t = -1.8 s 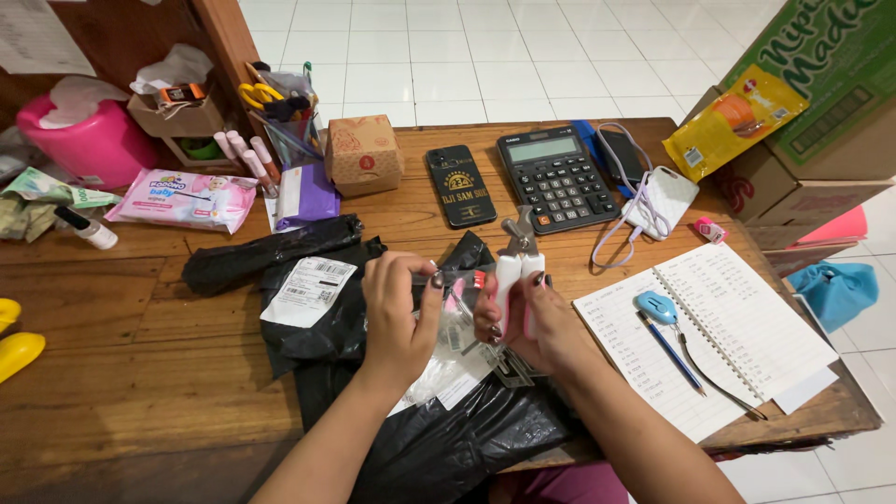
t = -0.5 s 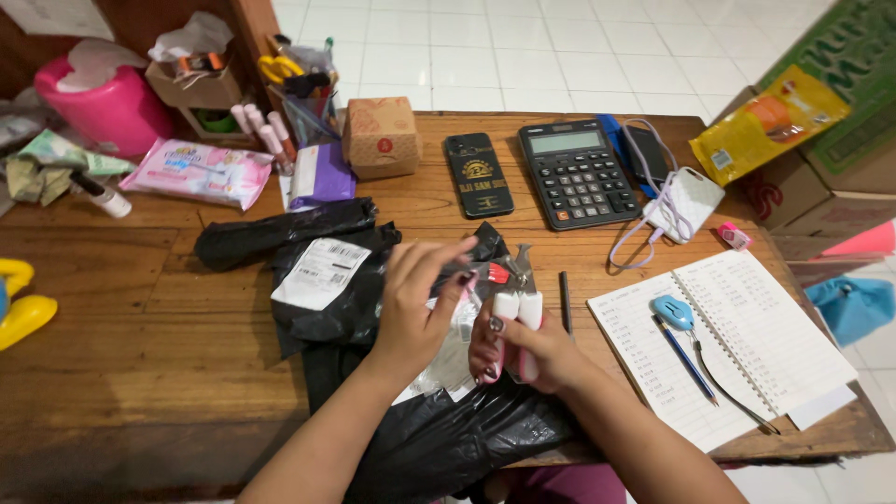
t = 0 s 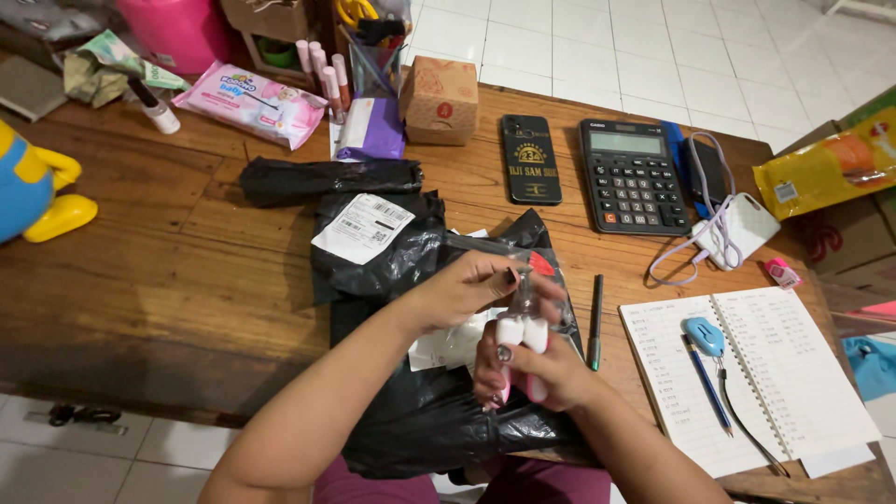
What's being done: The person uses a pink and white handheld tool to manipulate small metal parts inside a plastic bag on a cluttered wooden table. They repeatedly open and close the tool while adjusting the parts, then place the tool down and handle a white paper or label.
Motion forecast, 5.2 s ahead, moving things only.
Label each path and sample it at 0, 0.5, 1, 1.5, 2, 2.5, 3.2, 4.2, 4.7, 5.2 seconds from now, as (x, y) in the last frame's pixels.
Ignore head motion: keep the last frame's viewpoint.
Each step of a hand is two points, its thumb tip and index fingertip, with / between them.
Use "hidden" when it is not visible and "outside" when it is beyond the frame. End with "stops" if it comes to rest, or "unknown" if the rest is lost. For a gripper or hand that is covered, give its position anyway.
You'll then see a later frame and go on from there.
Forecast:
pink and white pet nail clipper: (522, 330) (532, 322) (540, 311) (546, 312) (549, 308) (544, 309) (536, 297) (563, 297) (577, 293) (573, 288)
left hand: (519, 277)/(553, 291) (515, 258)/(562, 275) (503, 235)/(547, 250) (530, 281)/(532, 312) (531, 282)/(583, 309) (456, 205)/(523, 213) (522, 259)/(538, 243) (528, 289)/(544, 261) (539, 309)/(555, 268) (535, 299)/(554, 247)
right hand: (508, 350)/(499, 358) (515, 341)/(505, 344) (525, 322)/(512, 338) (530, 324)/(513, 329) (540, 327)/(518, 337) (550, 339)/(492, 298) (533, 319)/(506, 285) (570, 320)/(526, 271) (571, 307)/(541, 306) (562, 302)/(539, 304)

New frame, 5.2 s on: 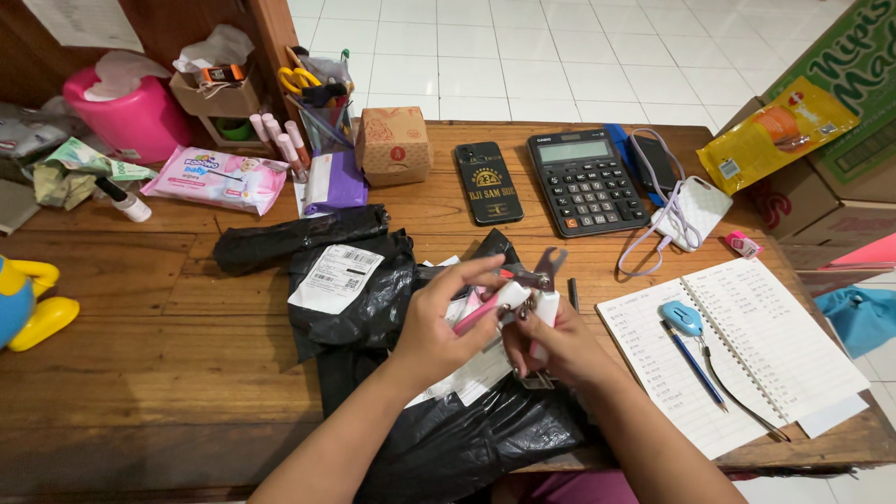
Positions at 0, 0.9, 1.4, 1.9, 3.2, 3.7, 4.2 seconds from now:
pink and white pet nail clipper: (529, 298) (537, 279) (551, 290) (549, 301) (509, 281) (533, 301) (539, 297)
left hand: (493, 316)/(498, 265) (447, 259)/(459, 252) (462, 273)/(466, 261) (460, 274)/(468, 264) (502, 313)/(511, 290) (510, 337)/(513, 293) (533, 345)/(523, 311)
right hand: (525, 313)/(506, 319) (538, 303)/(497, 254) (561, 315)/(500, 277) (542, 306)/(528, 324) (507, 306)/(551, 242) (487, 315)/(553, 245) (485, 339)/(539, 245)

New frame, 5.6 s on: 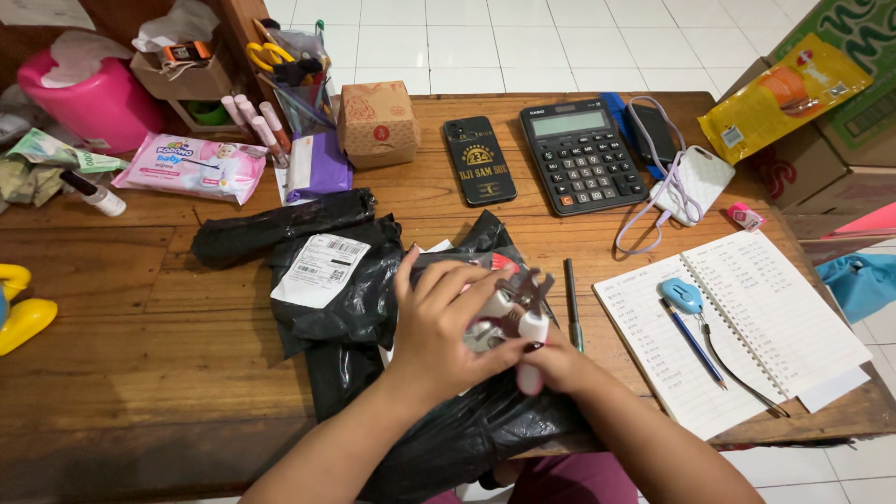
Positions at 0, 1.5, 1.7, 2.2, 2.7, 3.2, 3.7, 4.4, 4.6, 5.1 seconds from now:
pink and white pet nail clipper: (518, 316) (524, 314) (521, 333) (516, 321) (521, 306) (519, 304) (536, 294) (542, 309) (520, 297) (507, 283)
left hand: (532, 348)/(502, 276) (526, 400)/(493, 239) (515, 402)/(498, 252) (521, 382)/(502, 252) (527, 384)/(504, 248) (525, 384)/(504, 248) (519, 366)/(484, 235) (484, 332)/(466, 247) (478, 315)/(459, 237) (491, 305)/(493, 280)
right hand: (510, 349)/(485, 302) (499, 324)/(506, 269) (492, 337)/(505, 277) (500, 341)/(497, 275) (505, 331)/(489, 290) (502, 328)/(492, 282) (530, 316)/(490, 282) (527, 332)/(502, 321) (505, 331)/(492, 272) (491, 300)/(525, 237)

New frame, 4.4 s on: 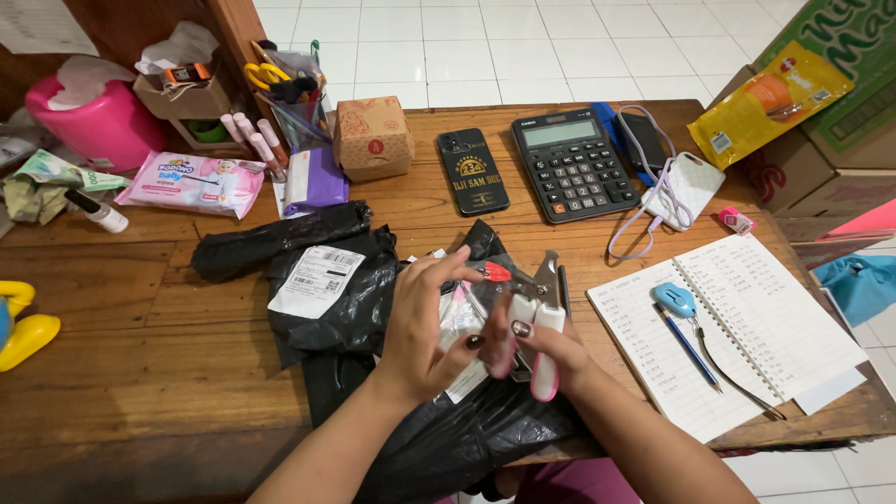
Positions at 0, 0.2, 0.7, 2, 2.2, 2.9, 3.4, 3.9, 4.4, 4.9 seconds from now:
pink and white pet nail clipper: (536, 312) (515, 300) (502, 287) (492, 282) (524, 272) (522, 284) (524, 283) (522, 290) (498, 281) (532, 298)
left hand: (477, 335)/(459, 252) (472, 318)/(452, 242) (487, 309)/(488, 285) (477, 292)/(480, 278) (435, 277)/(437, 248) (421, 269)/(432, 256) (423, 271)/(436, 258) (423, 271)/(434, 259) (466, 296)/(469, 268) (512, 361)/(518, 317)
right hand: (522, 335)/(497, 324) (500, 335)/(487, 277) (487, 304)/(518, 241) (489, 311)/(514, 238) (521, 322)/(487, 249) (554, 307)/(467, 273) (558, 304)/(468, 274) (553, 333)/(467, 287) (496, 310)/(533, 240) (503, 310)/(530, 247)

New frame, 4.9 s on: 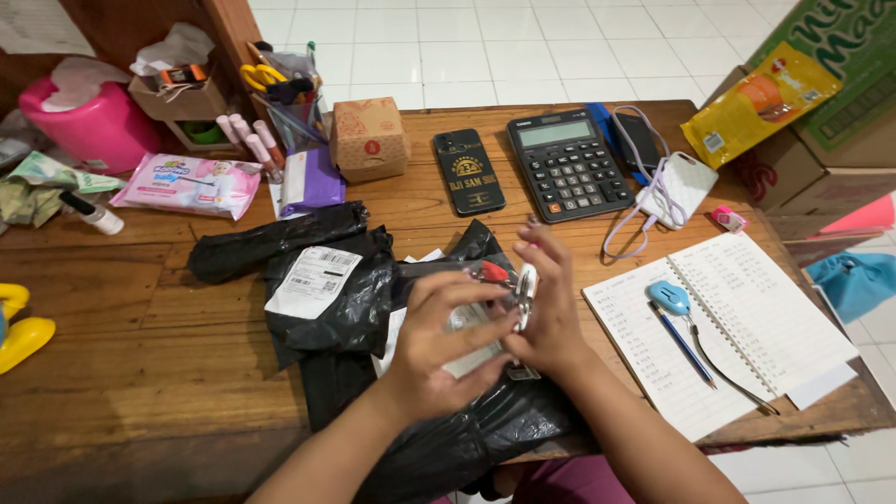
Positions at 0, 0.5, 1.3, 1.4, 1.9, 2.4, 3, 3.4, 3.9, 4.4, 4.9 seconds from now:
pink and white pet nail clipper: (524, 294) (528, 319) (530, 270) (530, 270) (537, 272) (511, 289) (482, 324) (491, 325) (614, 242) (558, 250) (530, 262)
left hand: (504, 357)/(509, 313) (520, 410)/(485, 249) (449, 272)/(428, 232) (448, 273)/(430, 234) (446, 276)/(437, 245) (482, 318)/(478, 249) (466, 317)/(465, 302) (501, 394)/(486, 260) (364, 232)/(349, 217) (184, 231)/(187, 243) (171, 207)/(133, 198)
right hand: (495, 307)/(521, 243) (503, 331)/(505, 265) (514, 293)/(500, 253) (513, 294)/(500, 261) (517, 289)/(500, 265) (513, 330)/(484, 276) (482, 375)/(461, 295) (460, 358)/(485, 270) (570, 254)/(606, 197) (549, 263)/(526, 223) (503, 277)/(515, 222)

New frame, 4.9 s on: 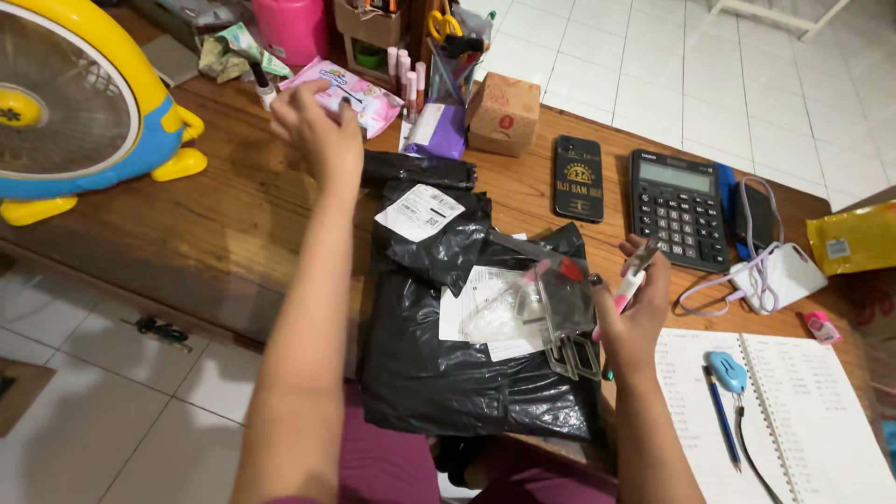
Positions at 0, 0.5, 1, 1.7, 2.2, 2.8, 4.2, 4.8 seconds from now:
pink and white pet nail clipper: (630, 283) (615, 274) (607, 271) (606, 255) (730, 290) (751, 305) (686, 282) (662, 276)
small black mailer bag with white label: (431, 230) (431, 230) (431, 230) (431, 230) (431, 230) (431, 230) (394, 167) (313, 165)
left hand: (346, 113)/(325, 93) (364, 116)/(364, 114) (375, 77)/(360, 51) (429, 56)/(420, 58) (567, 238)/(575, 218) (498, 332)/(510, 299) (421, 187)/(433, 159) (403, 118)/(395, 118)
right hand: (598, 286)/(632, 241) (594, 287)/(627, 240) (589, 284)/(622, 238) (587, 271)/(628, 223) (692, 273)/(746, 251) (716, 295)/(762, 273) (656, 277)/(682, 250) (631, 276)/(662, 246)

